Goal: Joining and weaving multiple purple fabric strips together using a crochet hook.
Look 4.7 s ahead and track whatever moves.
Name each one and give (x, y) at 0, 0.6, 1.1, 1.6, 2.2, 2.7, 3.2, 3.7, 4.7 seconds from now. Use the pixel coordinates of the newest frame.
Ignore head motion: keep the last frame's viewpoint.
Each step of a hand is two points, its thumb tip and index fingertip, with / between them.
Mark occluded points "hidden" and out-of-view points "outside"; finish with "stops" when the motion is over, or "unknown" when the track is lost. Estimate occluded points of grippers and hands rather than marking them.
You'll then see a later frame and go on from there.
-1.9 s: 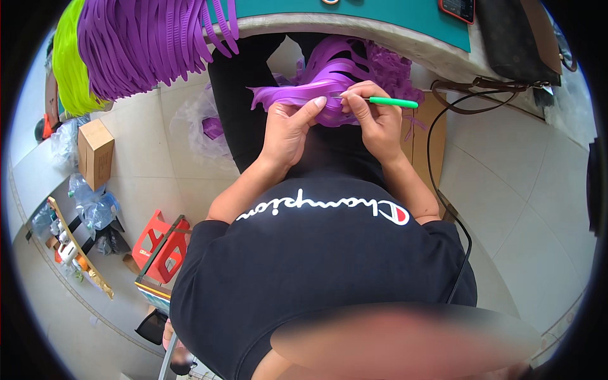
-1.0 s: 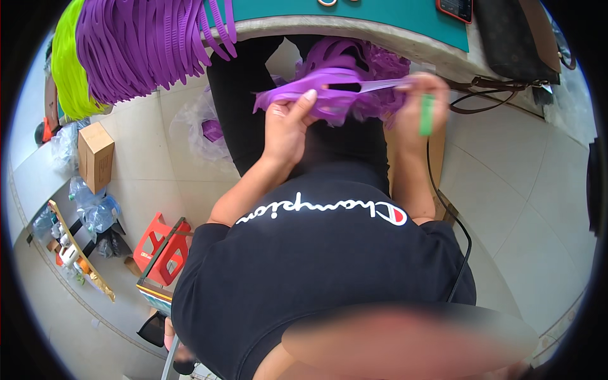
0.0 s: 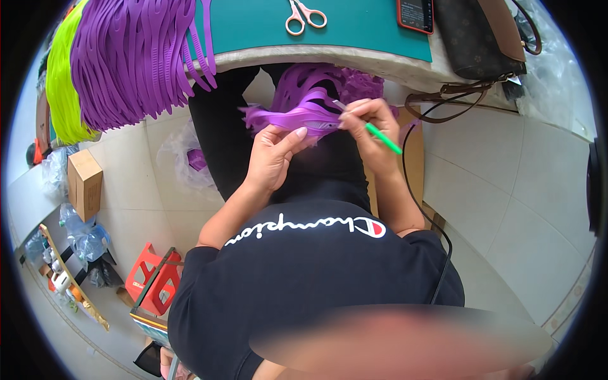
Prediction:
green-handled hook tool: (376, 133) (351, 122) (338, 139) (518, 187) (354, 145) (352, 157) (407, 130) (434, 145) (345, 164)
sheet of joined purple straps: (304, 106) (294, 106) (296, 103) (303, 111) (296, 117) (274, 127) (288, 129) (280, 141) (245, 174)
left hand: (301, 129)/(306, 117) (303, 128)/(304, 115) (311, 131)/(309, 113) (260, 128)/(252, 112) (253, 109)/(268, 105) (234, 150)/(237, 126) (215, 135)/(229, 114) (193, 144)/(211, 119) (249, 164)/(249, 148)
right hand: (350, 117)/(353, 113) (325, 120)/(325, 117) (328, 112)/(328, 109) (529, 172)/(523, 167) (343, 145)/(354, 136) (339, 142)/(351, 146) (416, 117)/(417, 118) (434, 123)/(437, 129) (312, 166)/(311, 151)

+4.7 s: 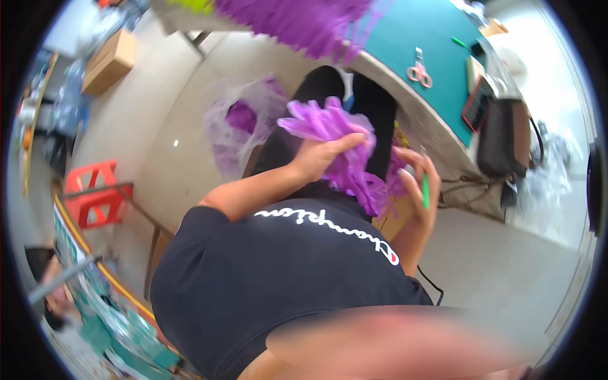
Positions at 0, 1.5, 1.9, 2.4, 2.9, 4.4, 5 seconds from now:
green-handled hook tool: (425, 186) (422, 134) (417, 135) (481, 143) (390, 156) (481, 188) (472, 154)
sheet of joined purple straps: (342, 147) (371, 134) (367, 135) (367, 166) (356, 138) (346, 148) (356, 153)
single purple strap: hidden hidden hidden hidden hidden (410, 147) (399, 127)
left hand: (359, 140)/(360, 130) (384, 118)/(382, 109) (380, 117)/(378, 107) (364, 168)/(364, 154) (369, 117)/(368, 114) (270, 114)/(269, 110) (388, 137)/(392, 127)
right hand: (399, 175)/(401, 165) (408, 125)/(400, 123) (401, 125)/(396, 123) (469, 120)/(469, 119) (375, 137)/(382, 128) (486, 166)/(485, 170) (462, 138)/(467, 146)

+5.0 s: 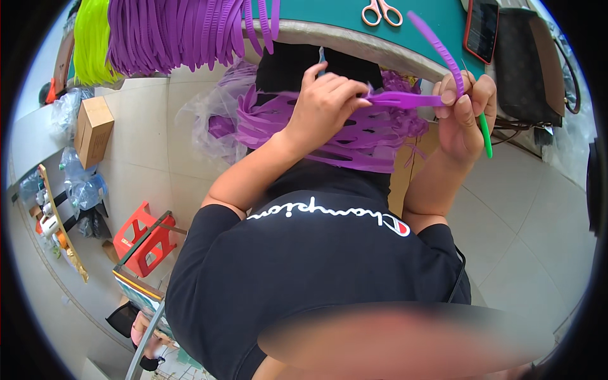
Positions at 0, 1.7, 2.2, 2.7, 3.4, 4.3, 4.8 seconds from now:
green-handled hook tool: (483, 123) hidden hidden hidden (425, 123) (421, 130) (413, 131)
sheet of joined purple straps: (328, 141) (342, 131) stops
single purple strap: (366, 98) hidden hidden (385, 14) (356, 26) (356, 30) (356, 31)
left hand: (363, 105)/(364, 91) (411, 138)/(421, 124) (461, 160)/(474, 140) (414, 157)/(424, 148) (379, 98)/(383, 95) (373, 99)/(375, 92) (382, 121)/(380, 88)

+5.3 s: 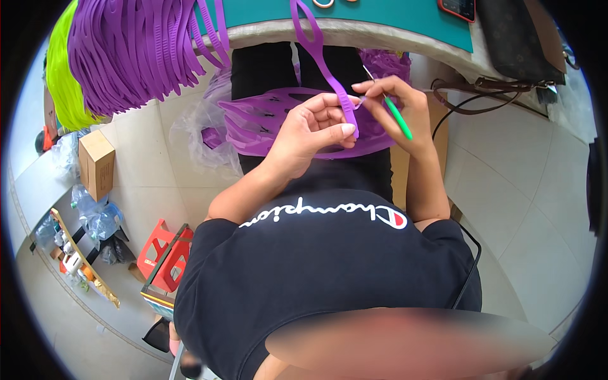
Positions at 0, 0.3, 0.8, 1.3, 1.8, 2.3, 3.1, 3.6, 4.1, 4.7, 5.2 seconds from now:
green-handled hook tool: (392, 108) (413, 46) (393, 20) (397, 140) (387, 130) (388, 131) (387, 134) (387, 135) (422, 59) hidden hidden
sheet of joined purple straps: (295, 122) (295, 122) (295, 122) (295, 122) (295, 122) (295, 122) (295, 122) (295, 122) (295, 122) (295, 122) (274, 131)
pink-handled scissors: (334, 1) (334, 1) (372, 6) (374, 130) (365, 122) (365, 124) (368, 126) (365, 127) (405, 33) hidden hidden
single purple strap: (306, 27) (308, 14) outside (303, 13) (306, 16) (306, 18) (307, 17) (307, 19) (301, 1) outside (226, 20)
left hand: (355, 129)/(357, 97) (354, 109)/(362, 104) (328, 89)/(330, 80) (330, 82)/(329, 73) (340, 93)/(334, 81) (342, 94)/(333, 79) (346, 96)/(335, 79) (346, 98)/(335, 81) (348, 141)/(358, 88) (253, 130)/(259, 124) (208, 125)/(203, 129)
right hand: (376, 94)/(378, 91) (399, 15)/outside (385, 24)/(387, 8) (376, 152)/(361, 142) (367, 143)/(349, 136) (364, 143)/(349, 136) (360, 146)/(350, 136) (358, 146)/(348, 135) (382, 40)/(385, 29) unknown

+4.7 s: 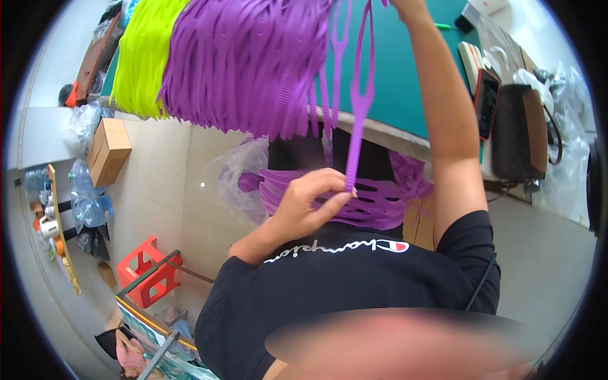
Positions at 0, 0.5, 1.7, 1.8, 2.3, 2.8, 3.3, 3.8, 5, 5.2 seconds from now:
green-handled hook tool: hidden hidden (354, 174) (352, 176) (395, 178) (393, 178) (393, 182) (400, 183) (391, 203) (389, 205)
sheet of joined purple straps: (347, 201) (327, 197) (336, 198) (334, 198) (346, 195) (343, 189) (343, 189) (351, 191) stops
single purple strap: (365, 43) (336, 113) stops
left hand: (341, 195)/(344, 192) (268, 174)/(258, 175) (313, 185)/(316, 176) (311, 184)/(312, 169) (331, 180)/(330, 166) (343, 176)/(343, 165) (345, 179)/(339, 163) (352, 195)/(348, 181) (347, 173)/(345, 169) (347, 173)/(345, 169)
right hand: outside (384, 3)/(399, 1) (343, 183)/(342, 172) (340, 187)/(339, 177) (406, 148)/(388, 164) (376, 177)/(369, 173) (373, 179)/(369, 175) (381, 165)/(384, 162) (367, 191)/(368, 184) (365, 193)/(368, 186)

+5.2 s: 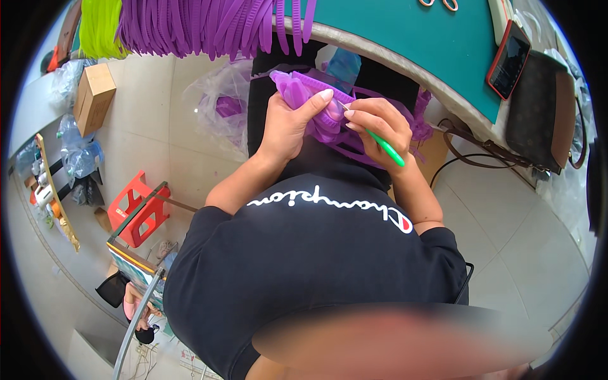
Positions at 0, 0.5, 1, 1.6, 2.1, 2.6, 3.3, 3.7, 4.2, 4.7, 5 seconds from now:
green-handled hook tool: (377, 141) (405, 112) (384, 128) (476, 111) (519, 155) (353, 85) (341, 114) (378, 21) (328, 136) (322, 129) (349, 98)
sheet of joined purple straps: (331, 119) (333, 116) (336, 123) (326, 121) (321, 121) (307, 120) (300, 119) (326, 142) (292, 120) (297, 120) (307, 122)
single purple strap: hidden hidden hidden (374, 96) (403, 93) (332, 71) stops
left hand: (327, 94)/(326, 88) (321, 90)/(320, 91) (335, 124)/(328, 90) (241, 92)/(256, 88) (231, 92)/(239, 80) (287, 114)/(260, 76) (290, 115)/(266, 78) (303, 183)/(304, 172) (273, 103)/(276, 105) (276, 105)/(278, 107) (274, 104)/(273, 101)
right hand: (348, 120)/(351, 111) (364, 106)/(360, 105) (346, 124)/(375, 124) (468, 99)/(472, 104) (527, 133)/(523, 137) (313, 89)/(315, 76) (318, 98)/(313, 96) (341, 14)/(336, 9) (304, 125)/(296, 119) (309, 119)/(305, 114) (315, 98)/(313, 95)

